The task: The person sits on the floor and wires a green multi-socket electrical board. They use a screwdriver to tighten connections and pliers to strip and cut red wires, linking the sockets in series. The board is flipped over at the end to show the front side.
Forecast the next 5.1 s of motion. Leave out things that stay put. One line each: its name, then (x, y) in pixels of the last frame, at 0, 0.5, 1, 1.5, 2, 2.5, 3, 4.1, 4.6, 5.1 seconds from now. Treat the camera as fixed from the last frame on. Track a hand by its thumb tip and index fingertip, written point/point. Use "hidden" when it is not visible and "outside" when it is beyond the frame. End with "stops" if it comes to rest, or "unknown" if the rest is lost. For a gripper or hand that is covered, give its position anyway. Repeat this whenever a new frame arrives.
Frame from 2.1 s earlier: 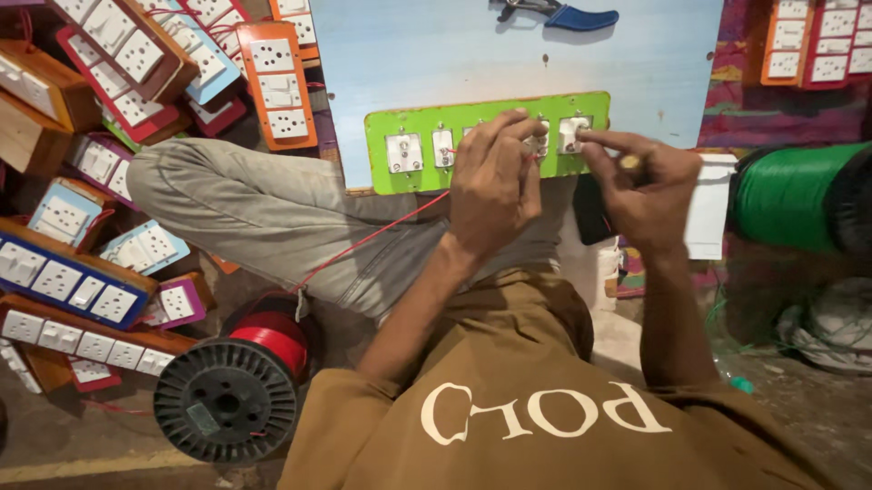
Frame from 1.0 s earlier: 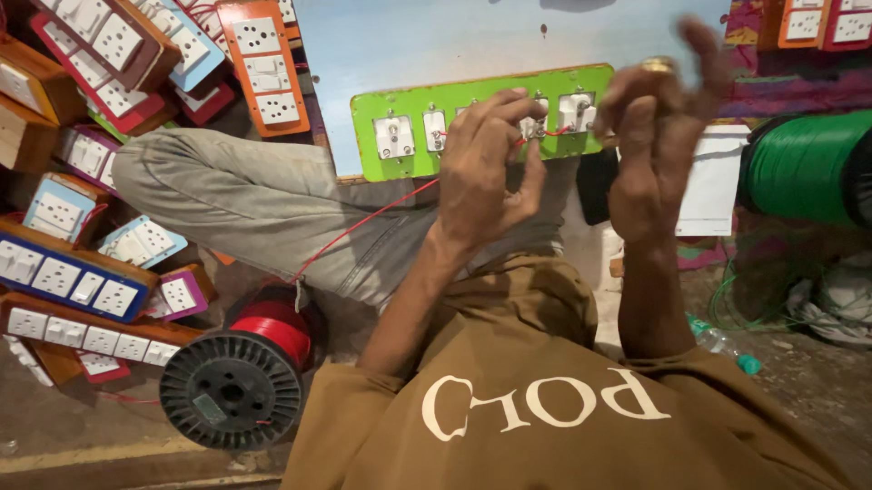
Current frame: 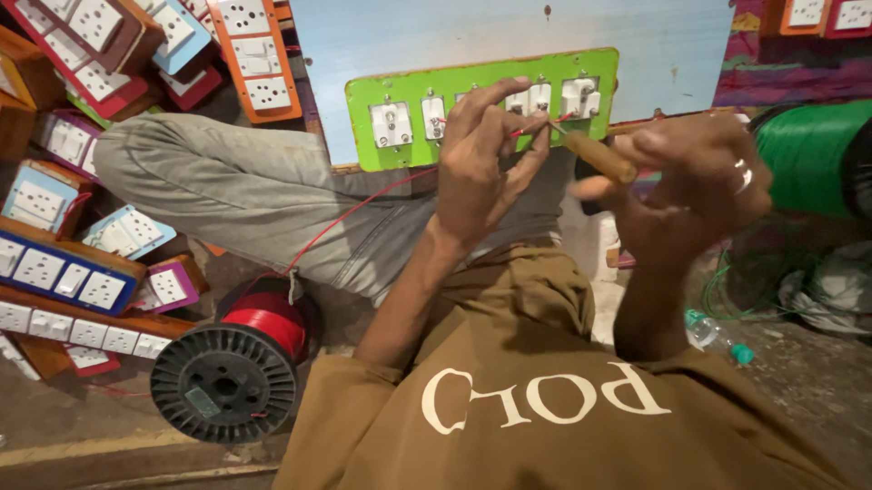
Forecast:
amber-handled screwdriver: (589, 150) (603, 146) (601, 133) (567, 139) (566, 160) (561, 147) (543, 149) (561, 154) (650, 16) (455, 58)
long red wire: (375, 197) (370, 202) (362, 211) (359, 207) (330, 204) (371, 241) (374, 242) (365, 231) (367, 242) (360, 251)
left hand: (544, 131)/(529, 118) (546, 134)/(533, 120) (543, 140)/(507, 142) (529, 140)/(502, 148) (523, 173)/(500, 165) (494, 166)/(504, 124) (494, 170)/(504, 122) (528, 140)/(501, 115) (525, 126)/(503, 88) (500, 154)/(492, 125)
right hand: (581, 159)/(615, 130) (604, 153)/(641, 106) (638, 132)/(666, 104) (557, 157)/(606, 124) (574, 176)/(585, 164) (595, 181)/(599, 156) (570, 158)/(573, 161) (578, 176)/(601, 137) (609, 54)/(621, 37) outside

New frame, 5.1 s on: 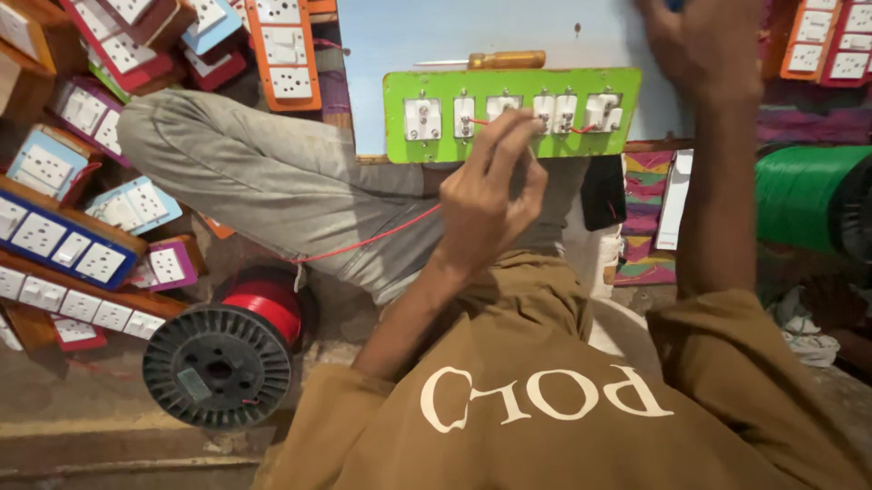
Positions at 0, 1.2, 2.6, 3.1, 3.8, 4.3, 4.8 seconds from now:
amber-handled screwdriver: (488, 61) (488, 61) (488, 61) (493, 63) (637, 75) (527, 135) (446, 166)
blue-handled pliers: (672, 4) (537, 201) (646, 143) outside stops
long red wire: (386, 233) (372, 221) (401, 201) (353, 207) (348, 214) stops
left hand: (528, 152)/(528, 121) (505, 211)/(487, 191) (593, 131)/(553, 130) (497, 147)/(481, 129) (501, 148)/(484, 122) (498, 146)/(483, 129) (500, 141)/(485, 151)
right hand: (666, 9)/(673, 7) (517, 216)/(526, 194) (624, 168)/(651, 113) (532, 59)/(535, 35) (632, 67)/(646, 39) (559, 140)/(571, 132) (554, 118)/(569, 93)

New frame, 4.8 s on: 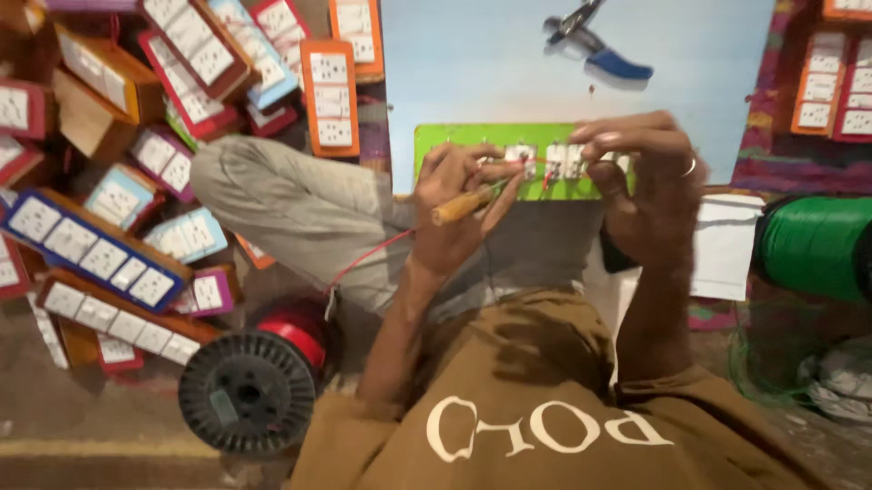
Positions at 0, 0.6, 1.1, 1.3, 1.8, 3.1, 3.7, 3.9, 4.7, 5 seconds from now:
amber-handled screwdriver: (470, 201) (682, 192) (568, 214) (563, 214) (594, 182) (558, 184) (548, 182) (544, 192) hidden hidden
long red wire: (379, 246) (385, 237) (393, 233) (393, 229) (393, 231) (388, 231) (390, 229) (387, 232) (381, 237) (376, 237)
left hand: (519, 182)/(505, 190) (521, 179)/(500, 158) (510, 176)/(498, 157) (504, 173)/(498, 158) (509, 185)/(508, 161) (505, 177)/(522, 161) (497, 175)/(523, 159) (498, 174)/(519, 162) (494, 186)/(478, 180) (495, 188)/(477, 183)
right hand: (567, 163)/(579, 142) (666, 194)/(673, 177) (538, 180)/(543, 172) (531, 185)/(537, 176) (531, 190)/(558, 148) (569, 196)/(589, 180) (551, 204)/(560, 183) (532, 205)/(557, 187) (623, 334)/(626, 310) (556, 391)/(548, 369)

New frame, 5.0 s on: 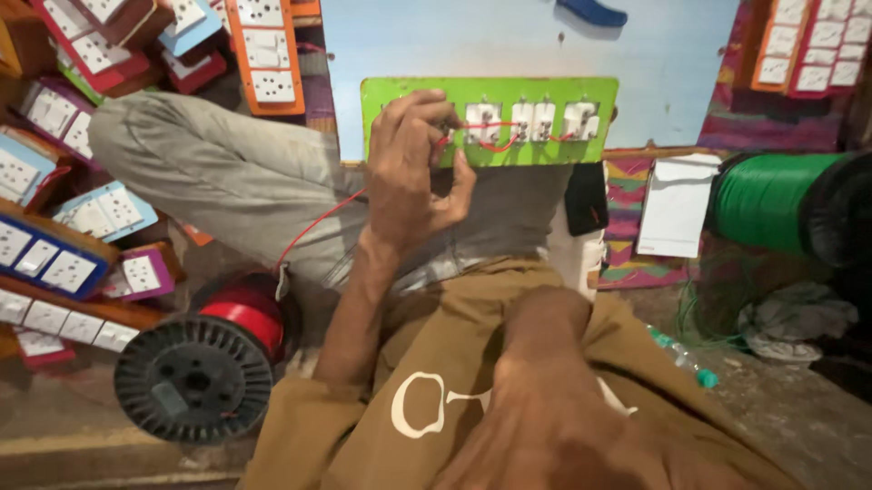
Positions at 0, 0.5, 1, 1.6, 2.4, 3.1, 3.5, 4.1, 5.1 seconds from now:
amber-handled screwdriver: hidden hidden (537, 110) (495, 136) (483, 145) (496, 139) (493, 137) (482, 134) (477, 150)
long red wire: (327, 212) (329, 214) (315, 200) (316, 207) (316, 205) (328, 232) (331, 232) (335, 233) (328, 238)
left hand: (459, 150)/(439, 145) (461, 149)/(443, 145) (459, 142)/(421, 152) (455, 141)/(431, 140) (465, 136)/(436, 127) (438, 173)/(439, 125) (437, 168)/(443, 122) (434, 161)/(441, 117) (460, 143)/(428, 121)
right hand: (539, 383)/(531, 363) (519, 375)/(513, 339) (604, 128)/(610, 96) (479, 178)/(503, 143) (485, 174)/(484, 164) (494, 153)/(499, 165) (491, 163)/(496, 160) (511, 138)/(495, 147) (475, 165)/(469, 133)

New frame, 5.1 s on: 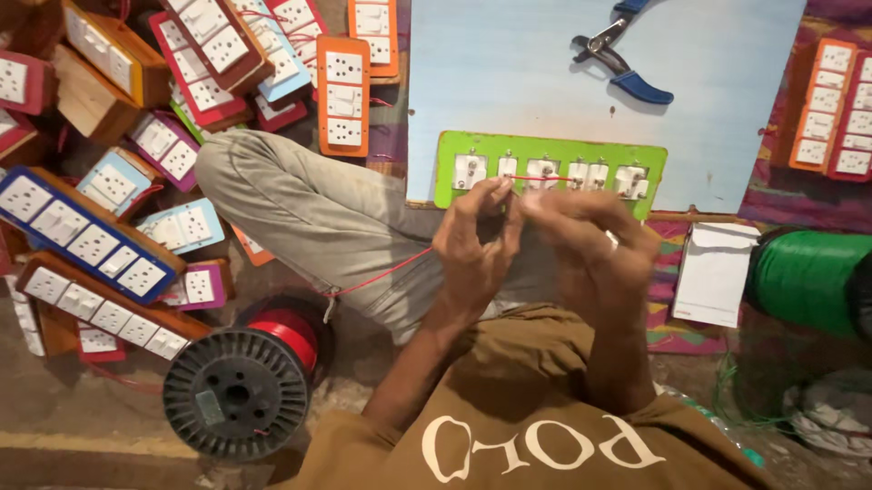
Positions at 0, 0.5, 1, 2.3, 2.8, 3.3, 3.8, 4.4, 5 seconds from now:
amber-handled screwdriver: (534, 207) (607, 190) (548, 132) (548, 132) (548, 132) (548, 132) (548, 132) (516, 180) (486, 205)
blue-handled pliers: (617, 63) (617, 63) hidden (507, 262) (543, 236) (559, 235) (572, 80) (568, 69) (568, 69)
long red wire: (392, 269) (392, 269) (385, 269) (370, 274) (378, 261) (390, 253) (367, 259) (361, 255) (358, 253)
left hand: (516, 199)/(493, 179) (528, 194)/(494, 164) (493, 194)/(478, 169) (475, 267)/(456, 260) (487, 206)/(474, 209) (548, 227)/(508, 196) (466, 187)/(457, 180) (483, 193)/(461, 176) (457, 193)/(459, 175)
right hand: (535, 219)/(536, 192) (615, 173)/(645, 146) unknown

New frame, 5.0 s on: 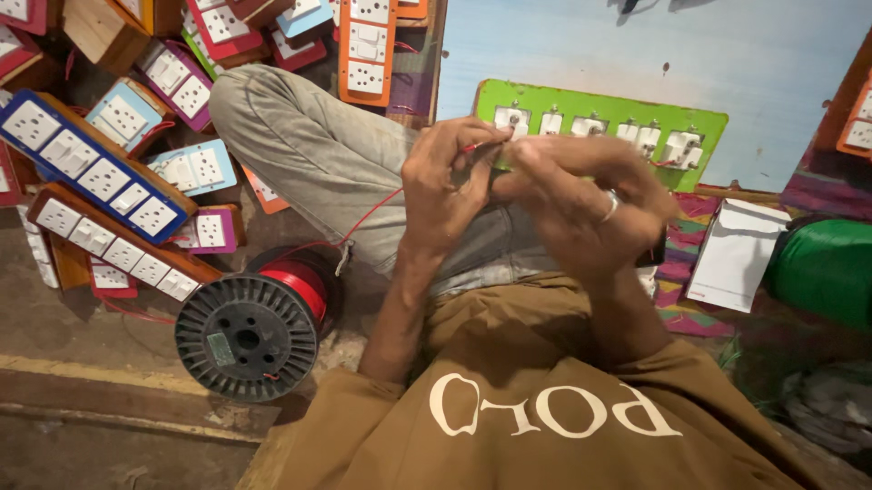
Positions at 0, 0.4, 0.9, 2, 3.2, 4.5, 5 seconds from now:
amber-handled screwdriver: (525, 161) (709, 87) (552, 197) (565, 148) (536, 160) (777, 180) (770, 181)
long red wire: (377, 206) (374, 215) (384, 204) (371, 208) (376, 202) (493, 210) (497, 197)
left hand: (487, 150)/(493, 129) (514, 138)/(471, 139) (478, 117)/(462, 129) (501, 137)/(466, 131) (479, 152)/(486, 142) (709, 170)/(710, 147) (645, 203)/(688, 166)
right hand: (511, 189)/(522, 151) (591, 137)/(619, 97) (521, 160)/(526, 148) (515, 168)/(534, 117) (521, 164)/(523, 145) (830, 214)/(851, 199) (811, 222)/(802, 203)

